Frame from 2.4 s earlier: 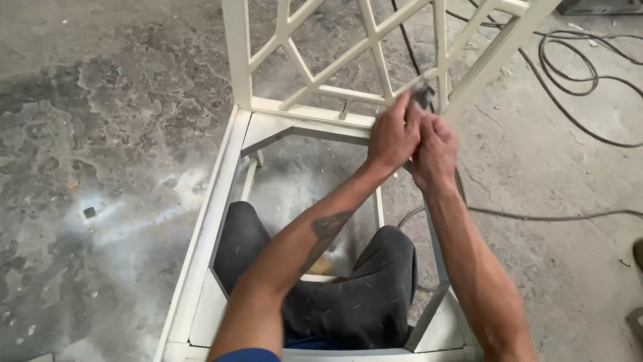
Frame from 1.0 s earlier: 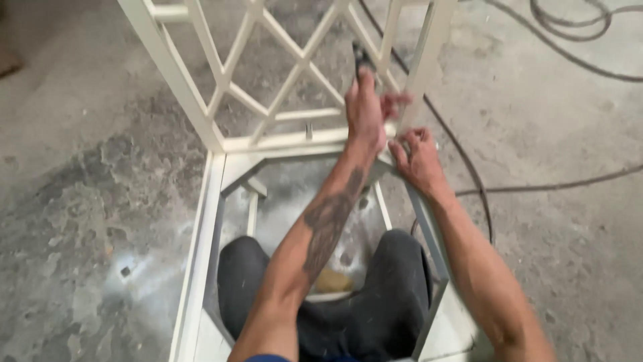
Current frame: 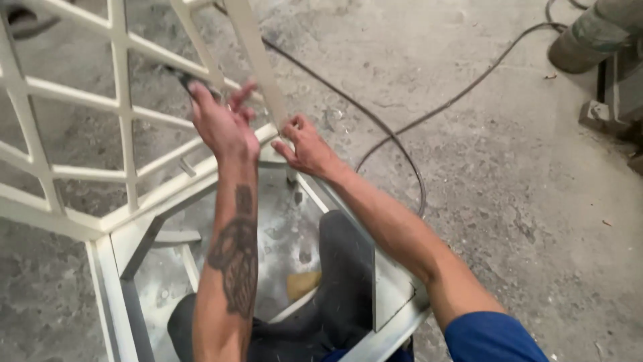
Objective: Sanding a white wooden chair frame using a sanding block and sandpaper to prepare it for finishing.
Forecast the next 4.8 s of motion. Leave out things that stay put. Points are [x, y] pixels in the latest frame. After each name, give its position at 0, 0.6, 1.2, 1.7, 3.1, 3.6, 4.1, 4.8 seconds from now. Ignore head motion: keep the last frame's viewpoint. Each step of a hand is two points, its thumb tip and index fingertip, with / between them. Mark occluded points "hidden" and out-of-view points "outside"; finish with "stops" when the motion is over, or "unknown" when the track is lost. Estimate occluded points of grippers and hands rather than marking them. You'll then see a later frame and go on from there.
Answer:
dark folded sandpaper: [187, 80] [190, 80] [179, 82] [166, 76] [227, 83] [211, 68] [209, 76] [225, 138]
left hand: [192, 82]/[197, 77] [197, 89]/[205, 77] [186, 90]/[199, 76] [175, 83]/[153, 65] [223, 101]/[244, 87] [215, 89]/[222, 66] [212, 96]/[227, 78] [219, 140]/[220, 127]
right hand: [274, 144]/[282, 136] [277, 144]/[281, 136] [272, 144]/[276, 136] [271, 143]/[278, 138] [284, 149]/[284, 145] [316, 161]/[317, 157] [292, 148]/[296, 143] [272, 138]/[271, 133]

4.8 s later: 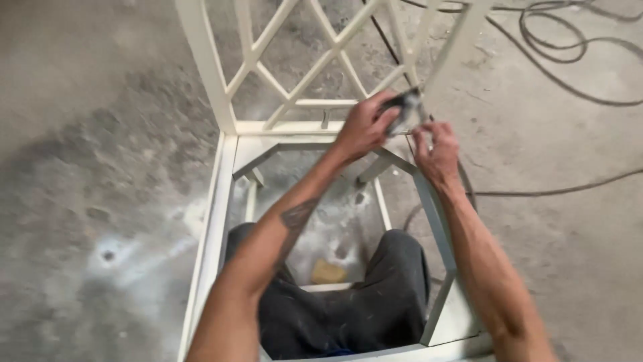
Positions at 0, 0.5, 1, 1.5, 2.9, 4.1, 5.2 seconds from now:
dark folded sandpaper: [402, 109] [367, 139] [358, 144] [360, 54] [354, 54] [359, 70] hidden
left hand: [398, 108]/[404, 99] [371, 126]/[365, 124] [361, 137]/[359, 139] [291, 133]/[282, 115] [292, 142]/[278, 114] [293, 143]/[278, 115] [294, 148]/[280, 119]
right hand: [418, 132]/[419, 128] [366, 149]/[374, 146] [358, 137]/[366, 120] [367, 82]/[362, 45] [361, 84]/[352, 48] [360, 108]/[360, 57] [368, 48]/[370, 35]

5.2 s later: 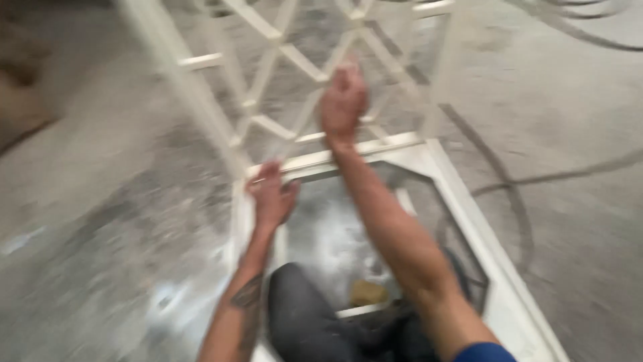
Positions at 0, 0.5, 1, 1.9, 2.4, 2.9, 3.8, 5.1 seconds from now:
dark folded sandpaper: hidden [334, 68] [336, 69] [356, 135] [355, 123] [356, 117] [348, 25] [351, 51]
left hand: [297, 183]/[279, 159] [297, 181]/[274, 157] [295, 182]/[274, 156] [343, 127]/[346, 121] [346, 107]/[352, 125] [341, 101]/[347, 114] [310, 215]/[312, 210] [318, 219]/[321, 217]
right hand: [345, 75]/[345, 62] [328, 79]/[337, 56] [337, 66]/[342, 42] [353, 154]/[367, 111] [349, 139]/[357, 118] [364, 107]/[359, 118] [362, 35]/[348, 24] [349, 57]/[353, 69]

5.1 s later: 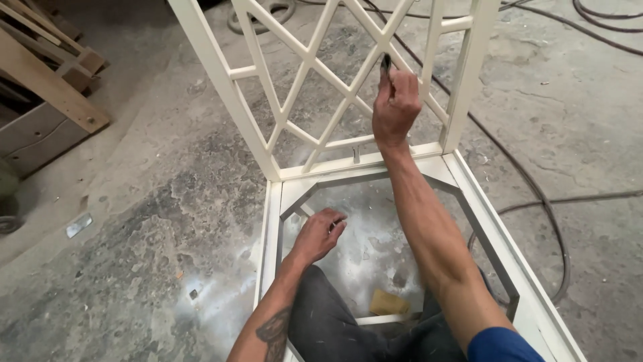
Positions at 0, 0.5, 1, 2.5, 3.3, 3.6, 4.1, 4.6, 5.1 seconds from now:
dark folded sandpaper: [386, 65] [387, 81] [381, 93] [408, 66] [406, 65] [405, 65] [417, 65] [412, 53] [399, 161]
left hand: [344, 223]/[346, 221] [344, 224]/[346, 223] [347, 225]/[347, 228] [354, 194]/[353, 204] [355, 194]/[351, 207] [354, 196]/[352, 207] [350, 192]/[349, 206] [357, 198]/[356, 204] [398, 178]/[388, 146]
right hand: [383, 71]/[386, 82] [384, 84]/[390, 84] [380, 93]/[388, 95] [393, 64]/[402, 70] [389, 59]/[397, 69] [391, 58]/[400, 73] [401, 54]/[414, 71] [404, 48]/[411, 65] [399, 168]/[399, 167]

